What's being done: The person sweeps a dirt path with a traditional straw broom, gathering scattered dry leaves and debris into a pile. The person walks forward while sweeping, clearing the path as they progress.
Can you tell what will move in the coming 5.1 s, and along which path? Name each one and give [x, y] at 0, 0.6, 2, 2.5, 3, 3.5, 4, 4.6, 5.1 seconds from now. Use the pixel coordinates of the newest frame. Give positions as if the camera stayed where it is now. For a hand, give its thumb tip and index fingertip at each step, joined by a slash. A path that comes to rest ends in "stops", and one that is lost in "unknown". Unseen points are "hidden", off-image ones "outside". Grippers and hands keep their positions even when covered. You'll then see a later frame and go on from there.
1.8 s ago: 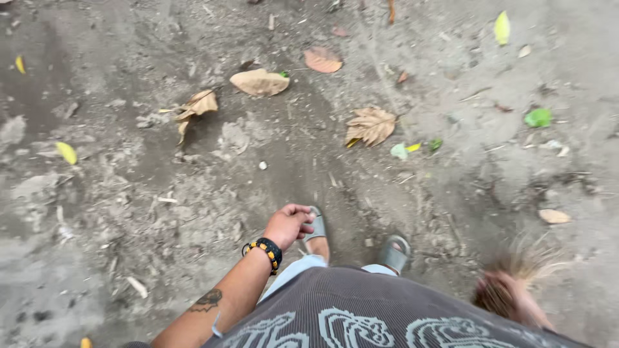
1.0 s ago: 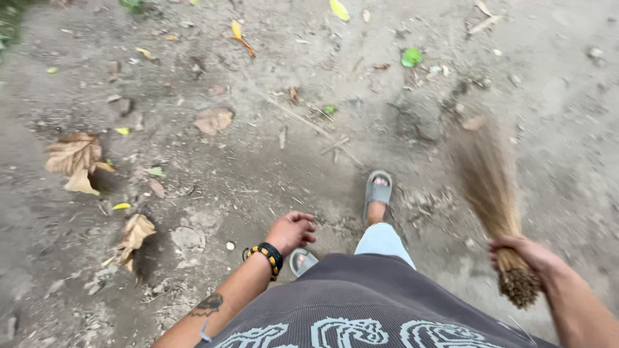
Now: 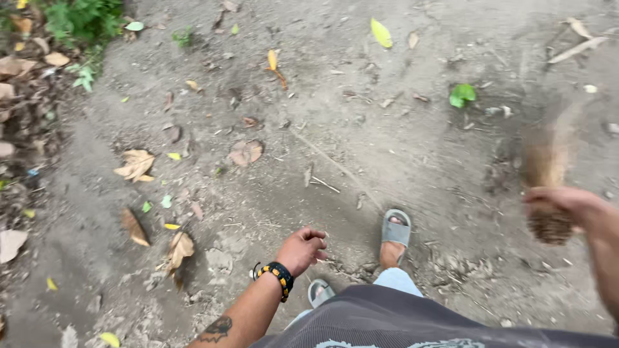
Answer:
straw broom: [547, 179] [388, 131] [262, 68] outside [213, 27] [176, 30] outside outside outside
round green leaf: [462, 95] [153, 146] [150, 161] stops
broad yellow-green leaf: [381, 33] [381, 33] outside outside outside [81, 35] [16, 41] [112, 107] [112, 107]
small yellow-orange leaf: [273, 60] [273, 60] [273, 60] [68, 39] [129, 118] stops
left hand: [319, 241]/[324, 236] [309, 192]/[315, 188] [192, 103]/[198, 104] [197, 70]/[203, 71] [157, 57]/[163, 57] [122, 72]/[128, 72] [95, 50]/[101, 49] outside [66, 23]/[70, 27]
right hand: [522, 197]/[527, 215] [416, 176]/[416, 163] [265, 90]/[272, 92] [304, 29]/[320, 28] [240, 42]/[246, 37] [180, 49]/[186, 52] outside outside outside

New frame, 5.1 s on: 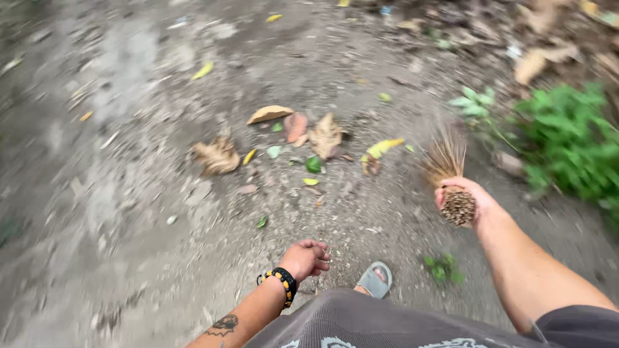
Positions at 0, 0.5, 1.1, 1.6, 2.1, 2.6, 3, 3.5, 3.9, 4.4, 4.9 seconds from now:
straw broom: [451, 179] outside [388, 194] [302, 269] [333, 119] [285, 171] [292, 93] [168, 216] [214, 107] [149, 137] [188, 35]
lobed tan dry leaf: [326, 135] [326, 135] [326, 135] [326, 135] [321, 46] [358, 65] stops
oval tan dry leaf: [270, 114] [270, 114] [270, 114] [270, 114] [270, 114] [270, 114] [270, 114] [270, 114] [194, 67] [170, 30] outside
curled lobed brown leaf: [217, 156] [217, 156] [217, 156] [217, 156] [217, 156] [217, 156] [217, 156] [217, 156] [183, 82] [162, 44] outside
reddish oval leaf: [296, 127] [296, 127] [296, 127] [296, 127] [296, 127] [296, 127] [263, 56] hidden hidden hidden [343, 60]
round green leaf: [313, 164] [313, 164] [313, 164] [313, 164] [382, 59] [416, 72] [427, 77] stops
broad yellow-green leaf: [384, 147] [384, 147] [364, 180] [379, 128] stops
left hand: [321, 252]/[326, 247] outside/[294, 342] outside [279, 306]/[281, 299] [271, 257]/[275, 253] [243, 251]/[246, 248] [213, 242]/[218, 240] [123, 286]/[129, 282] [128, 261]/[134, 258] [110, 150]/[115, 151] [117, 110]/[124, 111]
right hand: [446, 180]/[443, 187] outside [385, 235]/[389, 233] [325, 276]/[318, 275] [340, 158]/[342, 162] [303, 169]/[308, 177] [291, 131]/[299, 130] [187, 214]/[196, 220] [202, 131]/[207, 131] [159, 137]/[163, 144] [180, 56]/[184, 60]

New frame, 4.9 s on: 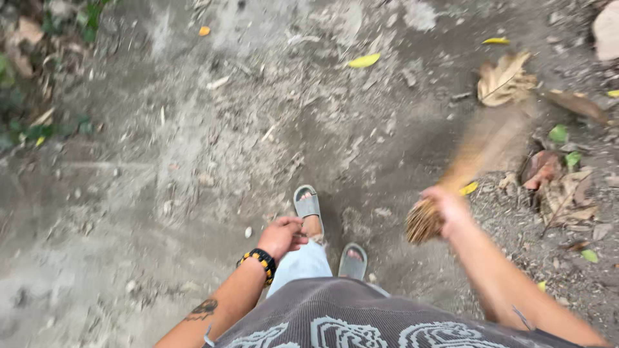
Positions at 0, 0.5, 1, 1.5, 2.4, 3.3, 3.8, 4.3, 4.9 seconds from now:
straw broom: [462, 174] [331, 115] [395, 27] [521, 12] outside outside [560, 63] outside outside
lobed tan dry leaf: [566, 198] [566, 198] [566, 198] [566, 198] [566, 198] [566, 198] [566, 198] outside outside
oval tan dry leaf: [577, 104] outside stops
curled lobed brown leaf: [505, 79] [515, 69] [515, 69] [515, 69] outside outside outside stops
small yellow-green leaf: [364, 61] [364, 61] [364, 61] [364, 61] outside outside outside stops
left hand: [296, 226]/[301, 222] [255, 119]/[260, 118] [300, 45]/[304, 48] outside outside outside outside outside outside
right hand: [425, 193]/[424, 198] [348, 127]/[345, 138] [380, 49]/[377, 57] [536, 20]/[529, 27] outside outside [534, 31]/[515, 41] outside outside

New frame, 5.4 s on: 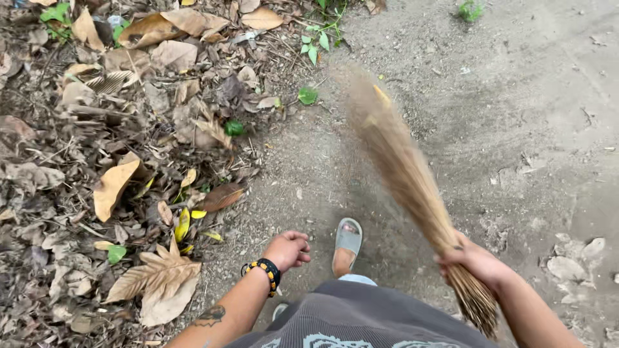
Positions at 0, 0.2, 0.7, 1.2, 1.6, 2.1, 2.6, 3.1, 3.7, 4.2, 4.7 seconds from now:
straw broom: [418, 198] [450, 189] [392, 125] [368, 93] [450, 17] outside outside outside outside [311, 24] [275, 123]
lobed tan dry leaf: [211, 130] [221, 145] stops
round green leaf: [307, 96] [307, 96] [270, 19] [242, 61] stops
broad yellow-green leaf: [372, 119] [372, 119] [358, 91] [330, 35] outside [194, 94] stops
small yellow-orange leaf: [382, 95] [382, 95] [404, 57] [300, 49] [269, 47] stops
left hand: [303, 242]/[307, 238] [307, 224]/[310, 221] [335, 164]/[338, 163] [307, 99]/[310, 101] [328, 38]/[331, 41] outside outside outside [329, 24]/[329, 28] [311, 161]/[308, 162] [341, 195]/[333, 195]
right hand: [440, 257]/[439, 235] [428, 209]/[429, 214] [437, 185]/[422, 158] [368, 118]/[367, 112] [476, 52]/[476, 45] outside/[392, 2] outside outside outside [356, 7]/[359, 17] [291, 129]/[294, 127]

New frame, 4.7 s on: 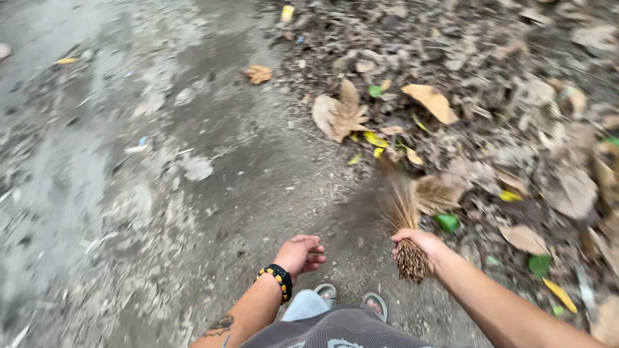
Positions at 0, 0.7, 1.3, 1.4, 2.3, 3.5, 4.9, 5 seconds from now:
straw broom: [405, 224] [268, 154] [198, 136] [218, 111] [193, 5] outside outside outside
orange-brown dry leaf: [257, 73] [257, 73] [257, 73] [257, 73] [257, 73] outside [317, 15] [317, 15]
left hand: [311, 244]/[316, 240] [178, 212]/[185, 211] [153, 165]/[158, 166] [151, 152]/[156, 153] [145, 64]/[152, 68] outside outside outside
right hand: [394, 237]/[395, 241] [264, 159]/[267, 163] [207, 128]/[210, 134] [218, 113]/[220, 116] [181, 13]/[182, 15] outside outside outside

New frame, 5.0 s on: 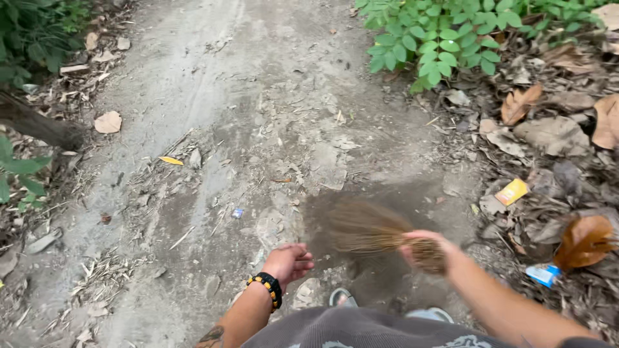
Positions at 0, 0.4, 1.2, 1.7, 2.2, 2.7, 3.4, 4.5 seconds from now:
straw broom: [387, 237] [431, 185] [492, 101] [434, 86] [334, 147] [234, 173] [187, 112] [61, 160]
narrow orange leaf: [171, 160] [171, 160] [171, 160] [171, 160] [171, 160] [171, 160] [171, 160] [25, 140]
left hand: [301, 250]/[305, 247] [310, 218]/[314, 220] [371, 144]/[371, 146] [335, 164]/[335, 165] [252, 241]/[256, 237] [136, 276]/[144, 271] [92, 191]/[99, 189] [25, 182]/[33, 183]
right hand: [409, 234]/[406, 244] [413, 199]/[410, 209] [481, 117]/[482, 124] [425, 97]/[425, 105] [348, 150]/[350, 154] [225, 178]/[227, 182] [189, 126]/[197, 129] [62, 164]/[70, 166]

